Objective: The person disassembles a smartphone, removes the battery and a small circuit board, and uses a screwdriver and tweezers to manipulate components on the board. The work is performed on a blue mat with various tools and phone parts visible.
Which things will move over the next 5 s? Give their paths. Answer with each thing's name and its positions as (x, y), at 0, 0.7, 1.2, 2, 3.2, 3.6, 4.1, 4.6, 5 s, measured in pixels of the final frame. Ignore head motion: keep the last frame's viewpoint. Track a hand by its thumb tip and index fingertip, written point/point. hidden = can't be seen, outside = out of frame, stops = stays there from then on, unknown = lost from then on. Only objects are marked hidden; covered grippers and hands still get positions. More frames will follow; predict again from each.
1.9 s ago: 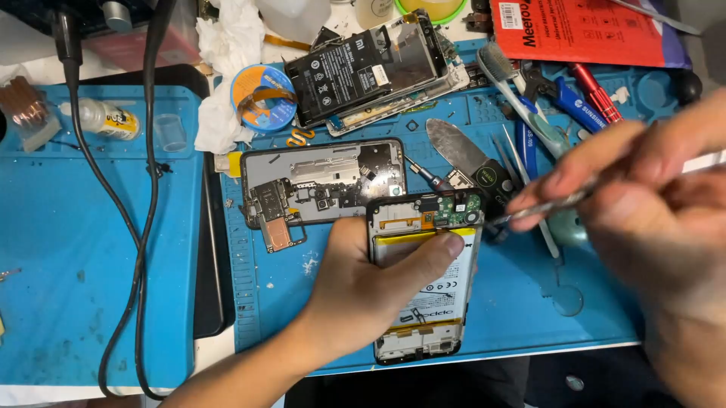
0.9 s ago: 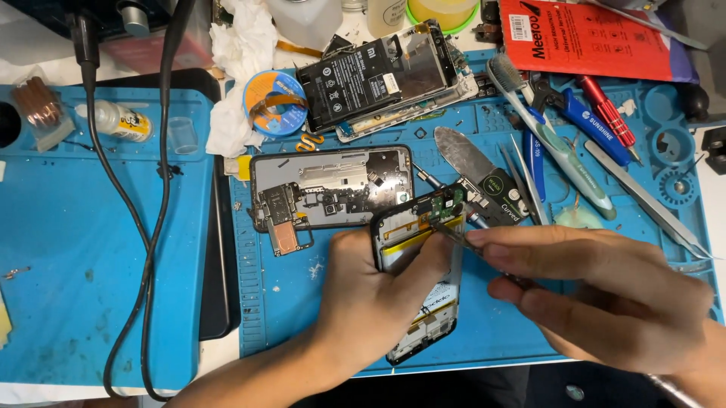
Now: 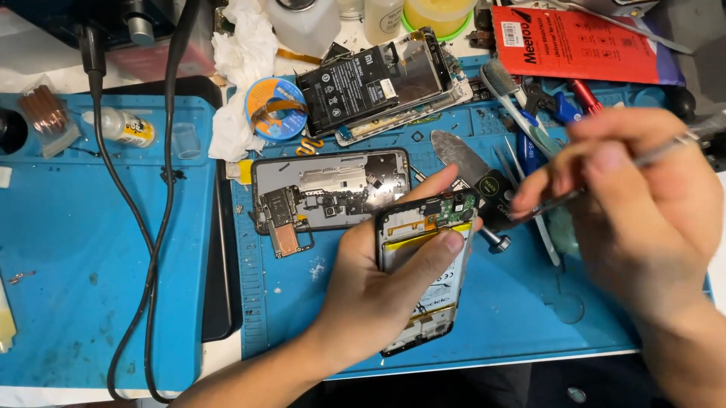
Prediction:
opened phone with white Oppo battery: (424, 272) (429, 272) (433, 269) (427, 250) (437, 190) (418, 176) (414, 175) (415, 177) (419, 184)
thin metal pry tool: (596, 185) (497, 123) (505, 155) stops
straight metal tweezers: (535, 210) (535, 210) (535, 210) hidden (533, 217) (473, 259) (467, 262) (460, 263) (456, 264)
left hand: (454, 240)/(451, 171) (465, 281)/(442, 165) (441, 303)/(408, 157) (437, 280)/(422, 137) (409, 193)/(433, 143) (392, 176)/(412, 137) (389, 180)/(403, 137) (394, 177)/(403, 133) (399, 177)/(408, 139)
right hand: (598, 157)/(578, 133) (522, 160)/(523, 146) (529, 210)/(523, 159) (532, 233)/(542, 240) (527, 237)/(508, 187) (468, 273)/(444, 238) (458, 275)/(440, 246) (457, 270)/(440, 252) (459, 267)/(443, 248)

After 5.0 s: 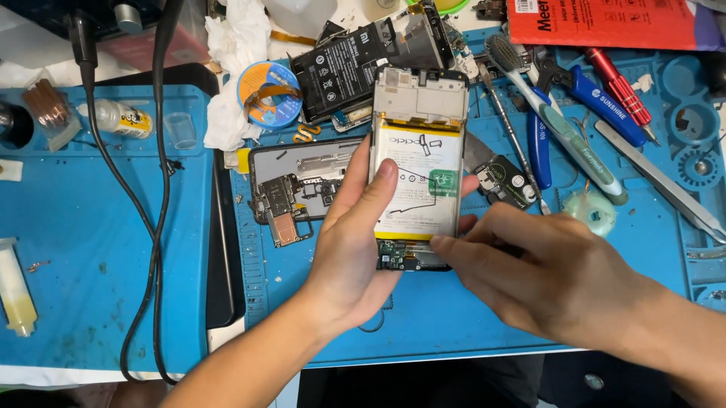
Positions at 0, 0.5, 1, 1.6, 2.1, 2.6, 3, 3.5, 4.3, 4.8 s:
opened phone with white Oppo battery: (417, 170) (409, 166) (415, 161) (418, 162) (417, 160) (392, 146) (367, 134) (382, 145) (391, 147) (394, 149)
straight metal tweezers: (454, 255) (458, 252) (446, 240) (444, 240) (443, 240) (452, 236) (454, 223) (444, 239) stops
left hand: (393, 164)/(407, 122) (385, 164)/(403, 127) (387, 171)/(413, 149) (391, 171)/(410, 159) (388, 168)/(408, 153) (366, 162)/(389, 129) (344, 160)/(361, 124) (356, 166)/(379, 145) (361, 167)/(383, 144) (363, 167)/(388, 148)
right hand: (461, 257)/(443, 237) (451, 258)/(439, 245) (443, 261)/(476, 257) (439, 260)/(479, 253) (435, 258)/(472, 254) (431, 246)/(452, 240) (434, 230)/(463, 239) (420, 242)/(476, 265) (422, 245)/(457, 275) (422, 245)/(463, 280)

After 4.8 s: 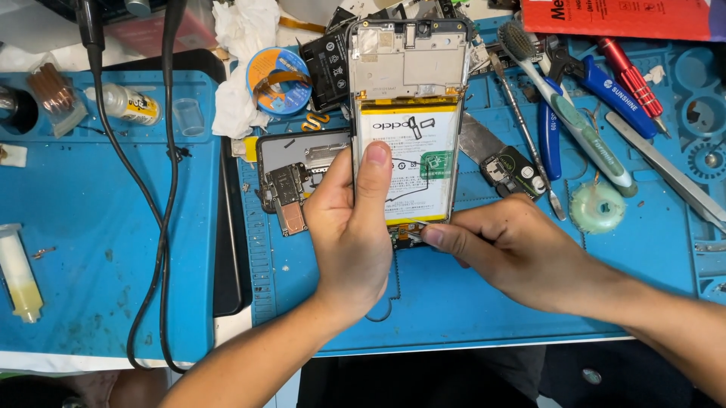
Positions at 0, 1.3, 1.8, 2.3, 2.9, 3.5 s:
opened phone with white Oppo battery: (406, 135) (440, 161) (442, 161) (444, 163) (440, 165) (432, 124)
straight metal tweezers: (448, 228) hidden hidden hidden hidden (508, 147)
left hand: (375, 152)/(399, 135) (391, 157)/(459, 135) (394, 162)/(435, 125) (397, 160)/(444, 126) (394, 160)/(443, 133) (399, 163)/(425, 106)
right hand: (430, 233)/(471, 270) (515, 146)/(515, 117) (508, 155)/(507, 129) (505, 153)/(510, 142) (500, 153)/(524, 152) (509, 223)/(503, 191)

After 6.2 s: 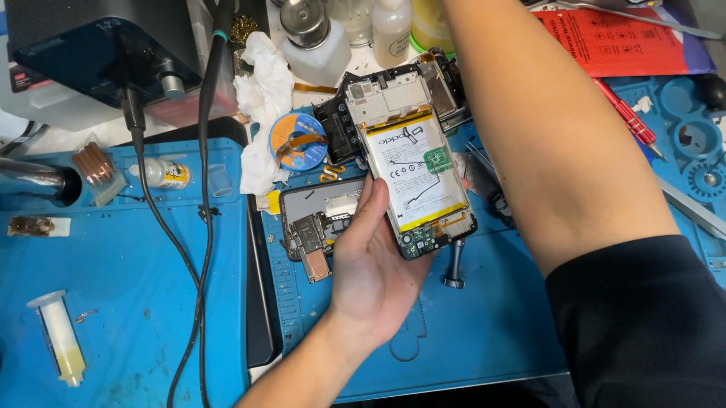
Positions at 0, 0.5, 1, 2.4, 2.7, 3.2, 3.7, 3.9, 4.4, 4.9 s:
opened phone with white Oppo battery: (411, 162) (410, 163) (409, 164) (415, 179) (415, 185) (419, 184) (416, 186) (412, 186) (418, 191) (422, 192)
thin metal pry tool: (518, 168) (518, 168) (518, 168) (526, 156) (550, 161) hidden hidden hidden (563, 248) (559, 250)
left hand: (384, 186)/(399, 153) (383, 186)/(397, 153) (376, 190)/(413, 146) (382, 196)/(436, 152) (381, 198)/(437, 157) (378, 193)/(439, 157) (379, 201)/(445, 164) (377, 199)/(437, 156) (382, 200)/(444, 164) (386, 203)/(449, 165)

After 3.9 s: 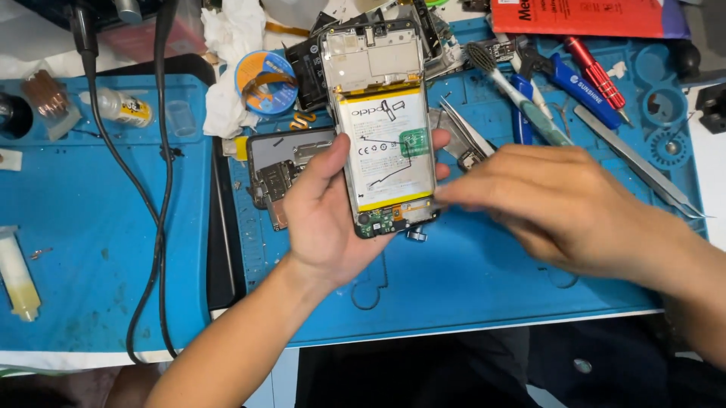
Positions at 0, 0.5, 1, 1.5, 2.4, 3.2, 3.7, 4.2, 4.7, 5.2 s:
opened phone with white Oppo battery: (382, 130) (389, 137) (392, 138) (381, 139) (390, 145) (389, 143) (384, 138) stops
thin metal pry tool: hidden (523, 195) (520, 198) (506, 209) (498, 212) (509, 207) (514, 199) (508, 203) (495, 216) (491, 220)
left hand: (345, 140)/(410, 103) (351, 143)/(418, 112) (355, 145)/(422, 113) (321, 138)/(422, 116) (339, 143)/(410, 125) (333, 140)/(426, 121) (331, 139)/(424, 116) (328, 140)/(420, 111) (332, 147)/(417, 111) (338, 150)/(421, 117)
right hand: (489, 194)/(447, 181) (461, 211)/(443, 198) (458, 217)/(441, 203) (449, 214)/(431, 211) (444, 226)/(427, 217) (452, 216)/(429, 212) (455, 218)/(434, 209) (452, 224)/(432, 216) (451, 240)/(424, 225) (447, 237)/(419, 230)

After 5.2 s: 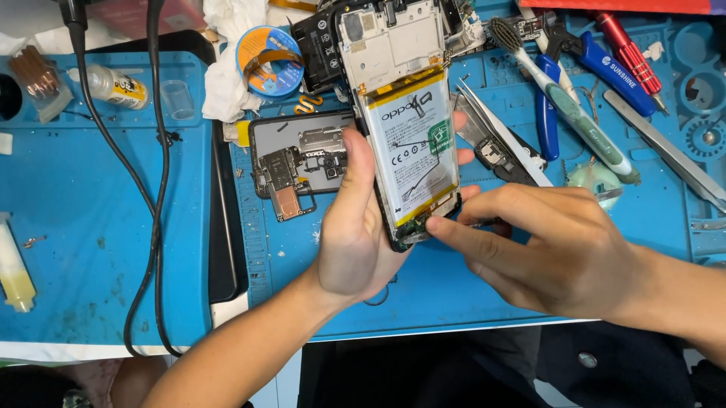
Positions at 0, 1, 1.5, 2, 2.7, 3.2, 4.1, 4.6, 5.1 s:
opened phone with white Oppo battery: (397, 122) (394, 123) (393, 119) (389, 118) (369, 101) (344, 86) (363, 92) stops
thin metal pry tool: (516, 215) (561, 178) (585, 157) (596, 166) (623, 94) stops
straight metal tweezers: (506, 134) (506, 134) (506, 134) (506, 134) (506, 134) (522, 189) (499, 197) (489, 200) (488, 207)
left hand: (348, 137)/(439, 101) (336, 126)/(444, 103) (328, 118)/(441, 85) (326, 119)/(429, 81) (410, 154)/(383, 84) (400, 147)/(330, 72) (408, 153)/(368, 79) (411, 155)/(380, 88) (412, 155)/(381, 89)
right hand: (464, 233)/(435, 225) (513, 230)/(484, 199) (624, 141)/(619, 99) (612, 155)/(609, 105) (495, 130)/(504, 100) (490, 203)/(475, 192) (461, 204)/(451, 206) (460, 194)/(440, 212) (455, 192)/(438, 213)

